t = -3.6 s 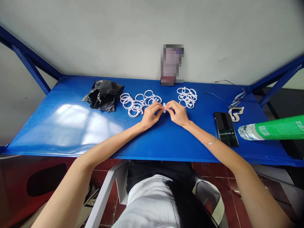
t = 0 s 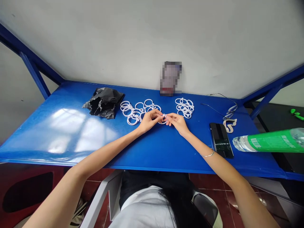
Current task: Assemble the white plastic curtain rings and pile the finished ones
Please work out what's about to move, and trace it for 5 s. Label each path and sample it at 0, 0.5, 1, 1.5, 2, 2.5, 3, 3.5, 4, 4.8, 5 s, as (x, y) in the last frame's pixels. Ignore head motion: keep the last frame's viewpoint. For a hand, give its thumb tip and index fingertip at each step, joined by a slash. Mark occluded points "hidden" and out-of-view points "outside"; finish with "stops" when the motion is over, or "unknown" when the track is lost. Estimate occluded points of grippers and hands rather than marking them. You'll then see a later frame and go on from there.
white plastic curtain ring: (162, 119) (163, 122) (164, 125) (163, 126) (163, 123) (164, 122) (163, 121) (165, 115) (165, 109) (167, 109) (166, 112)
left hand: (165, 117)/(163, 115) (166, 121)/(164, 122) (167, 123)/(164, 123) (167, 123)/(164, 123) (168, 128)/(166, 121) (167, 126)/(166, 121) (166, 123)/(165, 120) (168, 113)/(164, 118) (167, 104)/(163, 115) (170, 111)/(172, 113) (171, 114)/(168, 112)
right hand: (166, 117)/(164, 117) (168, 120)/(168, 124) (166, 119)/(165, 120) (167, 121)/(167, 121) (167, 120)/(168, 119) (166, 120)/(168, 120) (167, 120)/(167, 121) (166, 115)/(168, 119) (168, 109)/(169, 114) (170, 108)/(170, 112) (168, 110)/(168, 113)

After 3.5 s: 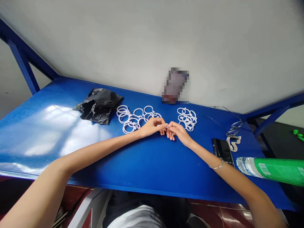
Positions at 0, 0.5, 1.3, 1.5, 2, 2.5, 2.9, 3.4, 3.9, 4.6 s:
white plastic curtain ring: (165, 127) (166, 120) (169, 120) (167, 123) (169, 119) (170, 123) (170, 124) (170, 127) stops
left hand: (169, 126)/(164, 130) (169, 114)/(164, 125) (172, 123)/(173, 125) (173, 127)/(169, 123) (170, 116)/(168, 119) (170, 121)/(168, 131) (172, 123)/(167, 132) (172, 126)/(165, 134) stops
right hand: (167, 126)/(168, 131) (169, 120)/(170, 126) (172, 119)/(171, 123) (170, 121)/(169, 124) (170, 120)/(168, 125) (173, 121)/(170, 128) (171, 123)/(170, 129) (170, 125)/(170, 131) (169, 127)/(170, 134) (169, 127)/(172, 134)

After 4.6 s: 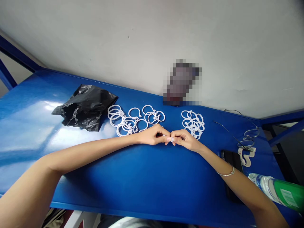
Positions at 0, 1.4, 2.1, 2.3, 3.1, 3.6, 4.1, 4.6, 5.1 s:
white plastic curtain ring: (171, 139) (172, 135) (171, 134) (171, 133) (170, 126) (171, 131) stops
left hand: (174, 140)/(167, 146) (174, 136)/(171, 134) (174, 136)/(169, 135) (174, 134)/(170, 133) (171, 131)/(173, 129) (169, 133)/(171, 130) (171, 132)/(173, 125) (170, 131)/(168, 134) (170, 133)/(168, 135)
right hand: (171, 139)/(174, 146) (172, 136)/(170, 143) (171, 135)/(171, 145) (171, 134)/(169, 143) (169, 133)/(167, 132) (167, 135)/(167, 124) stops

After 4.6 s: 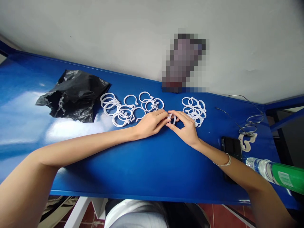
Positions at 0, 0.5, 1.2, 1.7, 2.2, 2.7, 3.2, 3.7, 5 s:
left hand: (170, 120)/(167, 122) (170, 121)/(167, 123) (170, 122)/(166, 124) (170, 123)/(165, 126) (171, 123)/(165, 126) (170, 125)/(165, 128) (168, 126)/(164, 130) (171, 124)/(168, 122) (170, 121)/(164, 123)
right hand: (167, 123)/(167, 113) (166, 124)/(166, 114) (168, 123)/(166, 117) (168, 124)/(166, 118) (166, 127)/(169, 116) (170, 127)/(169, 122) (170, 128)/(169, 124) (170, 125)/(171, 116) (171, 124)/(172, 115)

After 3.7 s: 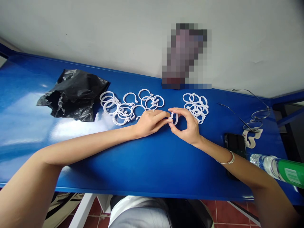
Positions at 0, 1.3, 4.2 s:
white plastic curtain ring: (159, 101) (159, 101) (166, 121)
left hand: (171, 121)/(169, 120) (170, 118)/(165, 120) outside
right hand: (170, 123)/(172, 113) (172, 121)/(173, 112) (167, 124)/(166, 124)

